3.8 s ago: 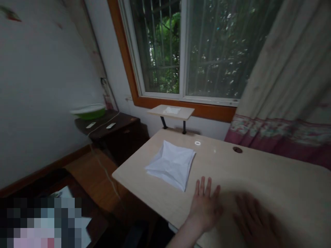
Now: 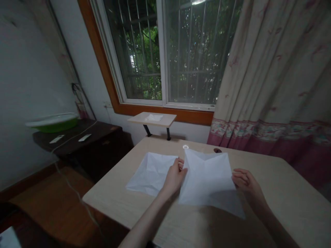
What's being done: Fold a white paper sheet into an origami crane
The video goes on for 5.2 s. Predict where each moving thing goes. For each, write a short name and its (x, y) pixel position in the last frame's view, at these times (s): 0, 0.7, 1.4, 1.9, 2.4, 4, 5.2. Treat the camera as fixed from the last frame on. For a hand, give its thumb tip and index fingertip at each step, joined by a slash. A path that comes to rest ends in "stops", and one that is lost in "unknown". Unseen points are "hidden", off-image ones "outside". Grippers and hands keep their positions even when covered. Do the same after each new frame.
white square paper sheet: (208, 182) (211, 188) (209, 188) (208, 189) (210, 187) (213, 198) (209, 194)
left hand: (184, 169)/(184, 164) (174, 172)/(179, 166) (198, 178)/(193, 161) unknown

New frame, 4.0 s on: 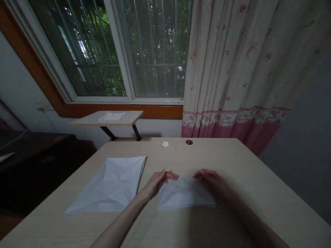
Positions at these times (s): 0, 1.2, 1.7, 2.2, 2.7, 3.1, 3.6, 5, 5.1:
white square paper sheet: (185, 192) (183, 187) (183, 187) (182, 186) (182, 186) (183, 185) (183, 185) (186, 189) (186, 189)
left hand: (167, 169)/(175, 181) (180, 189)/(183, 176) (181, 190)/(180, 174) (181, 189)/(178, 173) (180, 189)/(177, 173) (180, 186)/(180, 173) (181, 196)/(181, 183) (172, 186)/(178, 180) (171, 184)/(177, 180)
right hand: (202, 171)/(196, 177) (190, 190)/(184, 176) (187, 191)/(183, 175) (186, 194)/(184, 176) (189, 192)/(184, 177) (190, 190)/(186, 177) (192, 197)/(188, 179) (204, 180)/(198, 176) (205, 178)/(198, 173)

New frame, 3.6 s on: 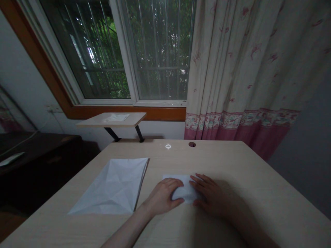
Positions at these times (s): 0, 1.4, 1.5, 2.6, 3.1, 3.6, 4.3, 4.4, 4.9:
left hand: (184, 201)/(184, 186) (174, 189)/(180, 183) (174, 187)/(180, 183) (179, 190)/(185, 178) (180, 193)/(186, 181) (182, 198)/(186, 183) (184, 208)/(186, 182) stops
right hand: (195, 202)/(191, 183) (208, 185)/(202, 180) (209, 182)/(202, 177) (198, 185)/(194, 173) (196, 184)/(200, 170) (196, 183)/(206, 172) (206, 179)/(201, 167) (206, 178)/(201, 166) (204, 175)/(200, 168)

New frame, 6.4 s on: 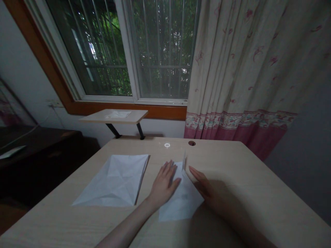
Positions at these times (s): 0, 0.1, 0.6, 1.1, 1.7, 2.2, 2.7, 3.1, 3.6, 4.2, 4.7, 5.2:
white square paper sheet: (182, 191) (180, 191) (174, 189) (174, 190) (175, 191) (182, 194) (188, 191) (186, 189) (185, 189) (184, 189) (184, 185) (184, 184)
left hand: (179, 179)/(177, 166) (171, 171)/(172, 162) (166, 169)/(169, 162) (172, 177)/(177, 170) (176, 181)/(179, 172) (178, 185)/(180, 174) (181, 192)/(183, 179) (182, 192)/(186, 178) (183, 192)/(186, 177) (182, 192)/(184, 176) (180, 205)/(185, 177) (177, 191)/(181, 190)
right hand: (195, 189)/(191, 170) (193, 191)/(189, 172) (187, 203)/(182, 181) (186, 205)/(181, 183) (186, 206)/(181, 183) (197, 188)/(186, 182) (207, 181)/(195, 176) (195, 190)/(189, 179) (194, 193)/(188, 178) (193, 194)/(188, 178) (193, 188)/(187, 174) (193, 199)/(188, 182)

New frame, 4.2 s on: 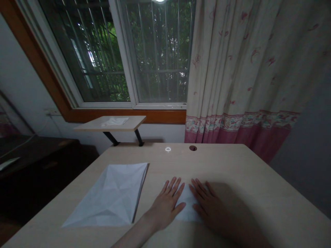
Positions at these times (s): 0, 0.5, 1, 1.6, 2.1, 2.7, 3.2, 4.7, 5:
white square paper sheet: (187, 201) (186, 196) (186, 196) (189, 204) (189, 207) (189, 202) (189, 196) stops
left hand: (184, 205)/(186, 186) (183, 222)/(187, 187) (179, 205)/(183, 203) (172, 199)/(183, 193) (169, 190)/(173, 180) (171, 185)/(176, 181) (179, 194)/(182, 188) (186, 212)/(186, 186) (188, 211)/(188, 188)
right hand: (197, 206)/(190, 187) (196, 199)/(190, 183) (197, 213)/(191, 192) (207, 199)/(198, 197) (214, 196)/(202, 187) (208, 186)/(199, 174) (204, 188)/(195, 178) (202, 182)/(208, 167) (201, 183)/(209, 165)

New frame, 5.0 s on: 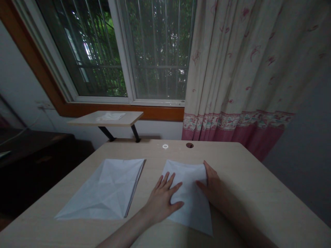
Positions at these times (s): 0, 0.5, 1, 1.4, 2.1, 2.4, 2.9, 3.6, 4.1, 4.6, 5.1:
white square paper sheet: (186, 192) (186, 192) (186, 190) (186, 190) (185, 191) (184, 192) (175, 197) (170, 195) (170, 196) (172, 194) (175, 195)
left hand: (182, 206)/(183, 183) (181, 207)/(181, 183) (182, 207)/(179, 182) (183, 204)/(188, 198) (182, 206)/(193, 200) (176, 186)/(177, 183) (154, 168)/(158, 165) (156, 167)/(162, 167) (165, 179)/(174, 176) (173, 186)/(179, 176) (168, 187)/(180, 178)
right hand: (197, 179)/(205, 162) (201, 178)/(207, 161) (200, 179)/(194, 169) (200, 180)/(195, 173) (200, 181)/(194, 175) (201, 182)/(194, 174) (194, 203)/(186, 183) (190, 218)/(179, 199) (188, 229)/(176, 208) (195, 211)/(181, 204) (192, 201)/(183, 189)

